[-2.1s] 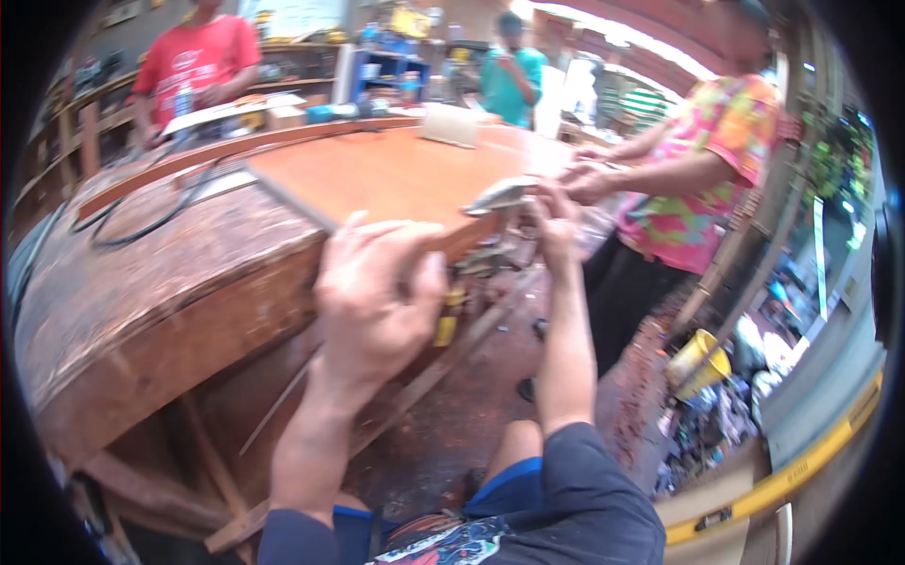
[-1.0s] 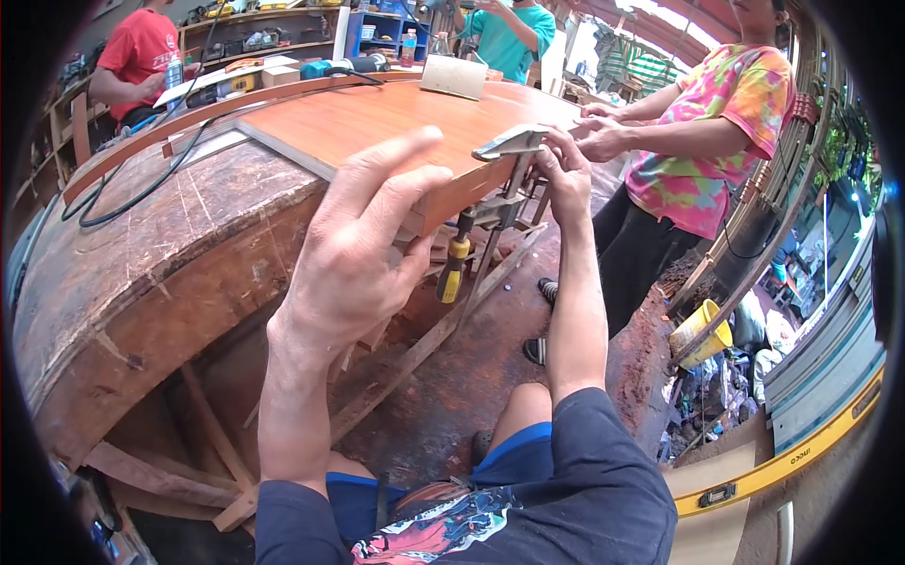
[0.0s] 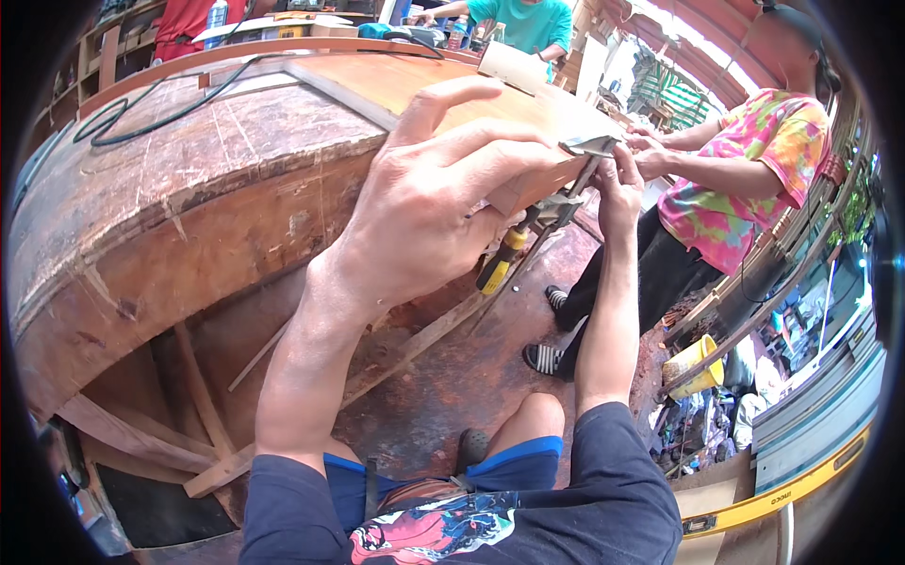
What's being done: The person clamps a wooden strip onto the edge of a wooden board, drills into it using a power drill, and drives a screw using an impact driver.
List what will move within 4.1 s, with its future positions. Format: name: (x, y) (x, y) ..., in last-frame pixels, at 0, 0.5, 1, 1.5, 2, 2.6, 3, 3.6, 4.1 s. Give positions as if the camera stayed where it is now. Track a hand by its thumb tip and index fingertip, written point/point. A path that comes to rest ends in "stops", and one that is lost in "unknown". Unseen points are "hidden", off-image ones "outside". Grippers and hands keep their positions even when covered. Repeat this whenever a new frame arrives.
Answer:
left hand: (490, 181)/(545, 150) (510, 192)/(562, 161) (522, 189)/(546, 156) (511, 181)/(538, 135) (512, 186)/(530, 134) (523, 184)/(535, 123) (532, 180)/(518, 81) (504, 183)/(511, 125) (520, 182)/(514, 117)
right hand: (602, 155)/(603, 138) (613, 157)/(613, 137) (603, 154)/(605, 132) (608, 171)/(632, 135) (572, 177)/(549, 142) (568, 175)/(542, 138) (566, 170)/(542, 138) (569, 171)/(546, 140) (583, 189)/(559, 156)

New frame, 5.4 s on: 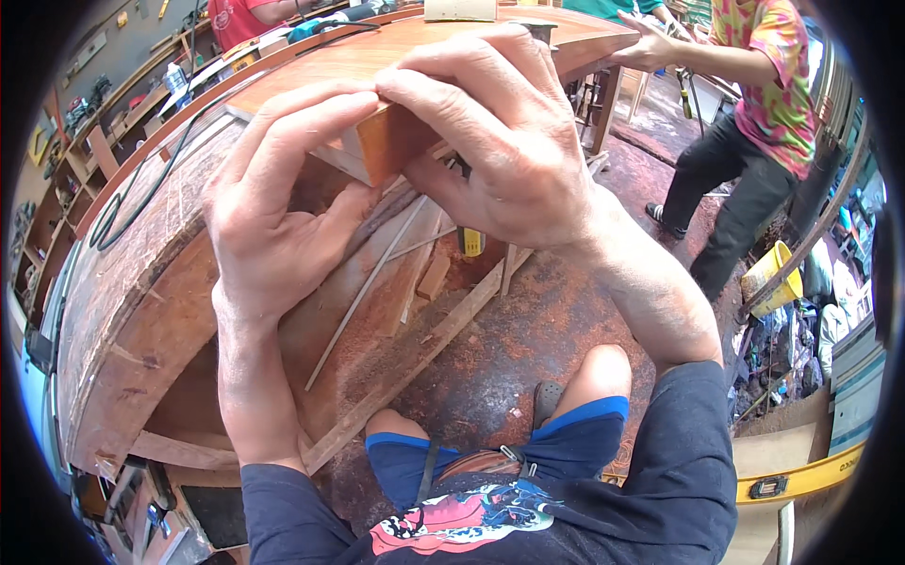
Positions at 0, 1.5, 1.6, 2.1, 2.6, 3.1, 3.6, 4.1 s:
left hand: (357, 165)/(370, 93) (355, 137)/(321, 90) (356, 141)/(322, 95) (378, 200)/(352, 96) (347, 175)/(359, 99) (344, 179)/(353, 105) (355, 176)/(368, 110) (366, 177)/(368, 110)
right hand: (428, 148)/(391, 86) (409, 143)/(392, 92) (411, 145)/(393, 91) (416, 160)/(401, 85) (422, 143)/(394, 85) (423, 155)/(382, 83) (430, 154)/(392, 82) (436, 150)/(390, 79)

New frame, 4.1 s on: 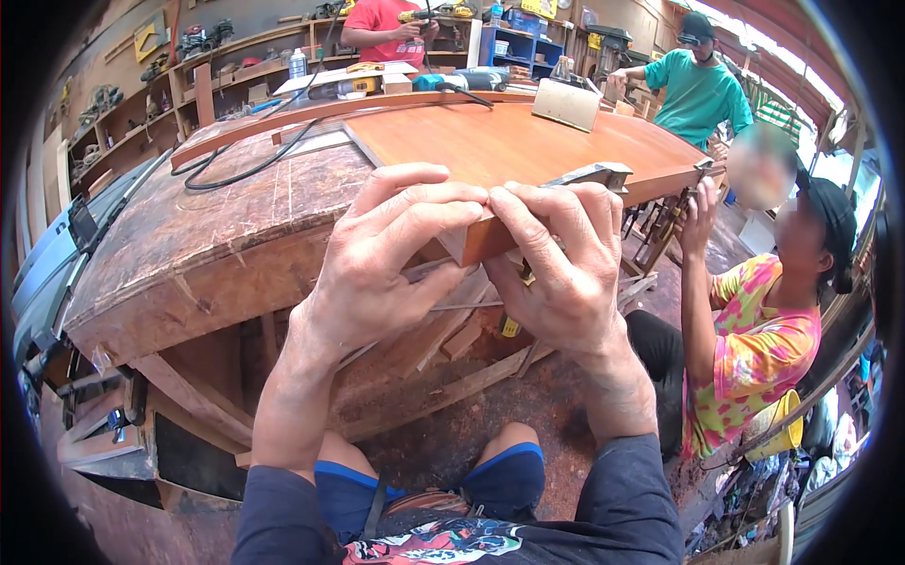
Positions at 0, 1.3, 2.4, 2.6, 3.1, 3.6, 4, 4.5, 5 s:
yellow and black cordless drill: (414, 18) (414, 18) (414, 18) (414, 18) (414, 18) (414, 18) (414, 18) (108, 128) (78, 156)
left hand: (456, 252)/(478, 208) (460, 245)/(472, 212) (477, 251)/(481, 203) (482, 252)/(482, 206) (434, 266)/(428, 185) (214, 153)/(208, 144) (252, 56)/(237, 34) (167, 98)/(162, 61) (143, 124)/(137, 75)
right hand: (512, 248)/(500, 190) (528, 226)/(516, 196) (529, 213)/(522, 195) (527, 216)/(521, 193) (491, 230)/(492, 171) (484, 245)/(478, 189) (488, 251)/(483, 190) (484, 257)/(489, 188) (498, 258)/(494, 190)

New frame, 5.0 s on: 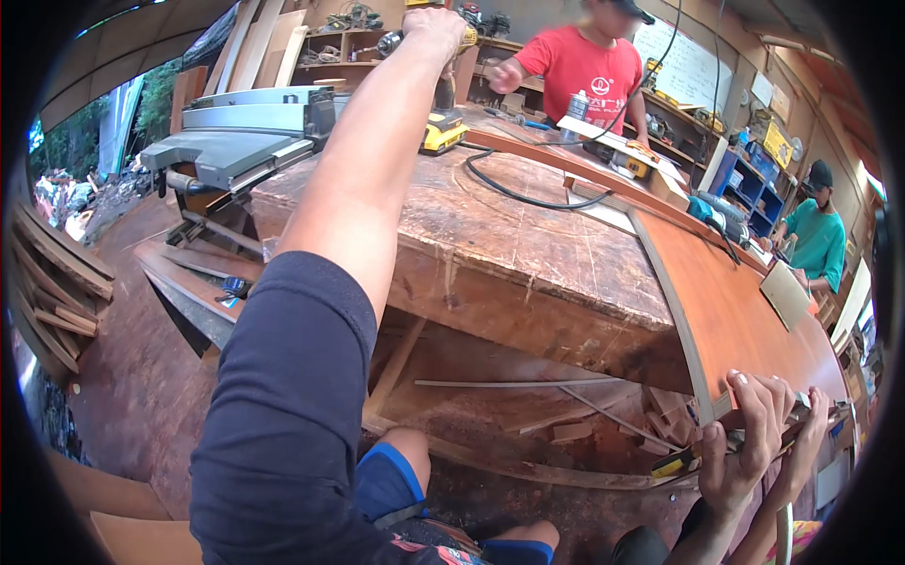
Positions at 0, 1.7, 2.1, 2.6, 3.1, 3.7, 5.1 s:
yellow and black cordless drill: (447, 73) (571, 512) (583, 495) (579, 478) (599, 468) (569, 444) (572, 418)
left hand: (439, 73)/(447, 23) (684, 434)/(752, 378) (694, 380)/(712, 340) (672, 404)/(726, 369) (719, 391)/(744, 361) (712, 341)/(738, 309) (729, 343)/(749, 290)
right hand: (713, 423)/(741, 373) (559, 540)/(564, 495) (575, 519)/(579, 478) (582, 507)/(586, 468) (586, 485)/(634, 449) (558, 467)/(582, 429) (566, 446)/(574, 403)

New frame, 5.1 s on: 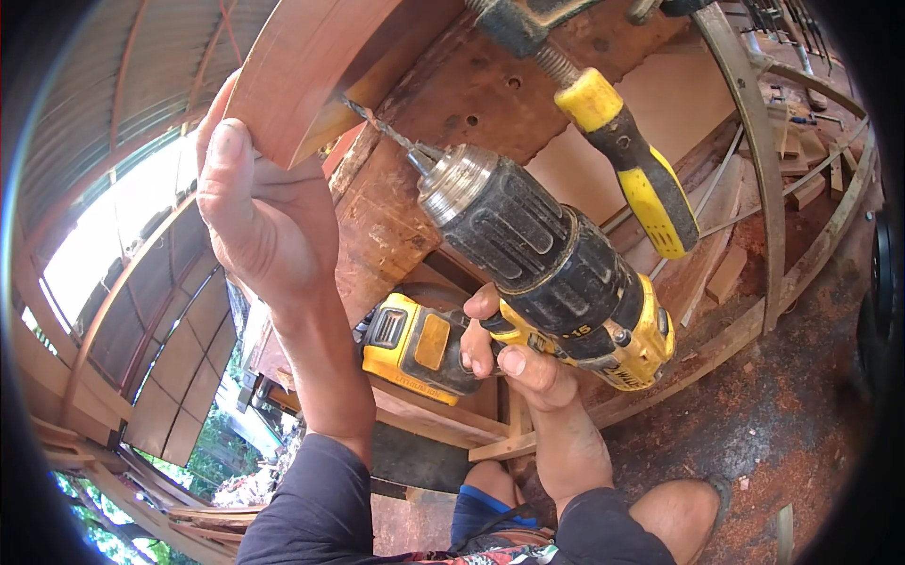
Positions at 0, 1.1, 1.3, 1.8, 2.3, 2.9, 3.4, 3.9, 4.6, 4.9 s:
yellow and black cordless drill: (534, 304) (532, 311) (533, 311) (534, 308) (535, 304) (536, 299) (534, 295) (532, 290) (525, 283) (525, 285)
left hand: (208, 142)/(241, 68) (213, 150)/(243, 74) (216, 154)/(241, 82) (228, 147)/(241, 86) (237, 152)/(247, 90) (240, 151)/(248, 92) (246, 157)/(253, 100) (255, 147)/(255, 88) (248, 145)/(257, 77) (249, 148)/(259, 79)
right hand: (500, 354)/(469, 295) (497, 360)/(475, 319) (498, 359)/(479, 320) (500, 356)/(481, 320) (503, 355)/(483, 316) (504, 348)/(484, 309) (503, 344)/(483, 305) (501, 337)/(481, 295) (496, 327)/(475, 289) (496, 327)/(474, 286)

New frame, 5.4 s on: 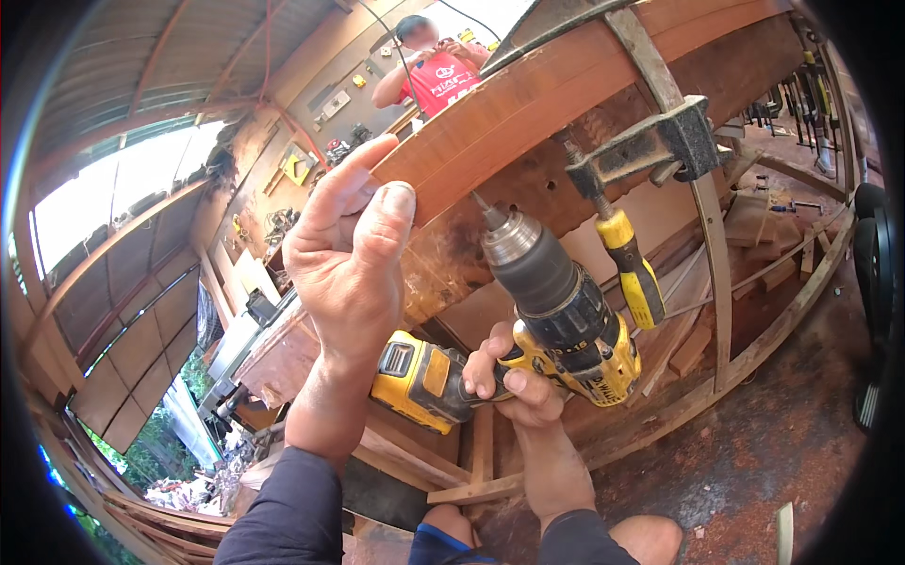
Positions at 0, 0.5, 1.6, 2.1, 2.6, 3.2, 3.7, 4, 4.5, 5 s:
yellow and black cordless drill: (534, 339) (536, 342) (509, 431) (242, 249) (271, 251) (251, 239) stops
left hand: (396, 190)/(380, 135) (408, 183)/(390, 134) (261, 251)/(241, 178) (270, 316)/(273, 308) (271, 321)/(282, 321) (313, 319)/(304, 313) (317, 329)/(301, 322) (503, 251)/(480, 194) (513, 305)/(507, 243) (470, 367)/(459, 331)
right hand: (511, 378)/(494, 334) (515, 380)/(502, 323) (528, 463)/(534, 408) (274, 338)/(309, 305) (291, 293)/(301, 287) (275, 228)/(294, 211) (636, 4)/(641, 10) (660, 26)/(665, 31) (666, 35)/(669, 40) (666, 34)/(669, 41)

